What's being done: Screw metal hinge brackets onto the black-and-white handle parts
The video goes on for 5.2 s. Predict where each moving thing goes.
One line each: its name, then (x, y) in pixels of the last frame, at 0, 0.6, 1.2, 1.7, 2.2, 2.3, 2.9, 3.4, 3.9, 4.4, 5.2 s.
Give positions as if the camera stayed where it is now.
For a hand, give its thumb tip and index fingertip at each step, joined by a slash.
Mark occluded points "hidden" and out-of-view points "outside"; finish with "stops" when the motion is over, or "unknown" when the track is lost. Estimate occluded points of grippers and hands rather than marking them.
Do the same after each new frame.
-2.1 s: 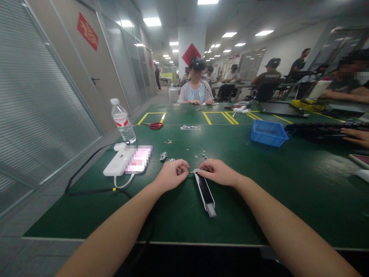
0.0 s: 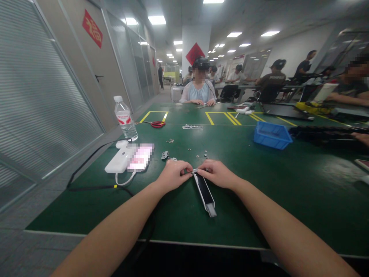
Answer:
black-and-white handle part: (205, 192) (202, 188) (197, 186) (195, 189) stops
left hand: (191, 175)/(192, 174) (188, 173)/(190, 171) (184, 170)/(188, 168) (185, 171)/(189, 169) stops
right hand: (197, 171)/(196, 174) (206, 161)/(204, 162) (209, 164)/(206, 163) (210, 167)/(208, 167) (209, 164)/(208, 167) (208, 164)/(207, 167) (203, 168)/(201, 170) (203, 169)/(201, 171) (202, 168)/(200, 169) stops

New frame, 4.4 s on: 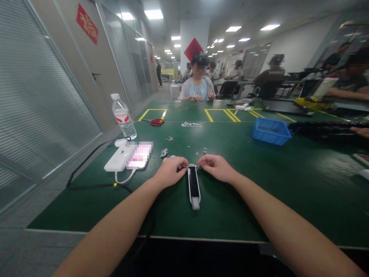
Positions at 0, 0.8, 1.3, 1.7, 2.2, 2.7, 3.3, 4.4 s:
right hand: (201, 167)/(198, 166) (199, 168)/(197, 166) (198, 168)/(193, 163) (199, 169)/(194, 163) (210, 161)/(207, 157) (214, 161)/(210, 160) (212, 162)/(209, 159) (207, 161)/(204, 159)

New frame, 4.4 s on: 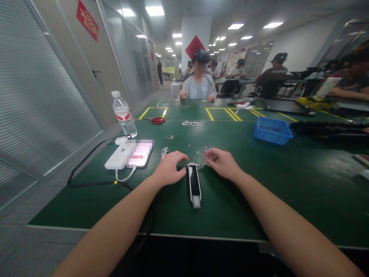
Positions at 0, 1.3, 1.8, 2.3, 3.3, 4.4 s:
small metal nut: (205, 158) (200, 164) hidden hidden hidden hidden
left hand: (184, 169)/(189, 162) (178, 164)/(178, 165) (180, 164)/(183, 162) (181, 163)/(184, 162) (182, 167)/(185, 163) (181, 168)/(188, 162)
right hand: (207, 160)/(205, 158) (202, 167)/(200, 164) (201, 167)/(200, 169) stops

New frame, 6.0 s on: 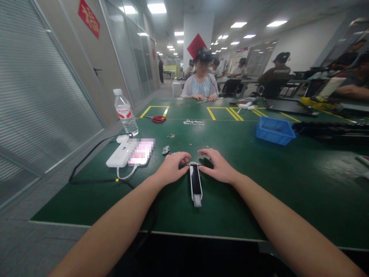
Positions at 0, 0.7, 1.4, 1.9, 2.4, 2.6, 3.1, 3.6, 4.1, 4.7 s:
small metal washer: hidden hidden hidden (206, 157) (202, 162) (202, 162) (202, 163) hidden hidden hidden
right hand: (200, 167)/(197, 153) (199, 159)/(195, 148) (209, 151)/(213, 145) (205, 159)/(207, 153) (203, 163)/(202, 159) (204, 163)/(202, 158) (204, 165)/(201, 158) (205, 165)/(200, 156) (203, 163)/(200, 155) (203, 165)/(201, 156)

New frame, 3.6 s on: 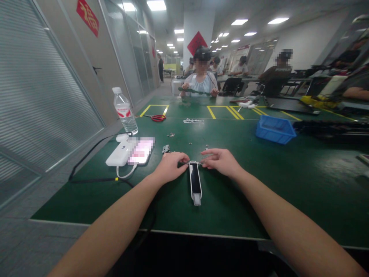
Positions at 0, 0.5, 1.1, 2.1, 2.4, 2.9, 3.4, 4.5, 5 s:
right hand: (204, 164)/(200, 155) (203, 161)/(199, 154) (202, 164)/(200, 155) (198, 166)/(196, 157) (201, 165)/(196, 156) (211, 154)/(205, 143) (213, 154)/(206, 145) (206, 155)/(205, 144) (206, 156)/(206, 144)

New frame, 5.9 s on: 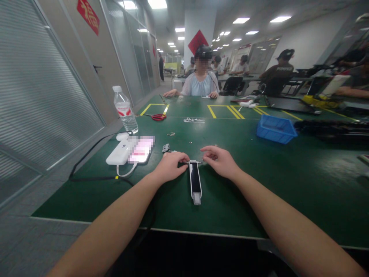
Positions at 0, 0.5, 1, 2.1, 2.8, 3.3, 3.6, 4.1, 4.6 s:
small metal washer: (191, 142) (191, 142) (191, 142) (191, 142) (191, 142) (191, 142) (191, 142) (200, 149) (192, 160)
right hand: (204, 157)/(200, 152) (204, 158)/(200, 152) (203, 162)/(199, 154) (201, 164)/(199, 155) (199, 165)/(196, 156) (207, 157)/(198, 148) (200, 151)/(190, 140) (203, 150)/(200, 145) (192, 161)/(193, 151)

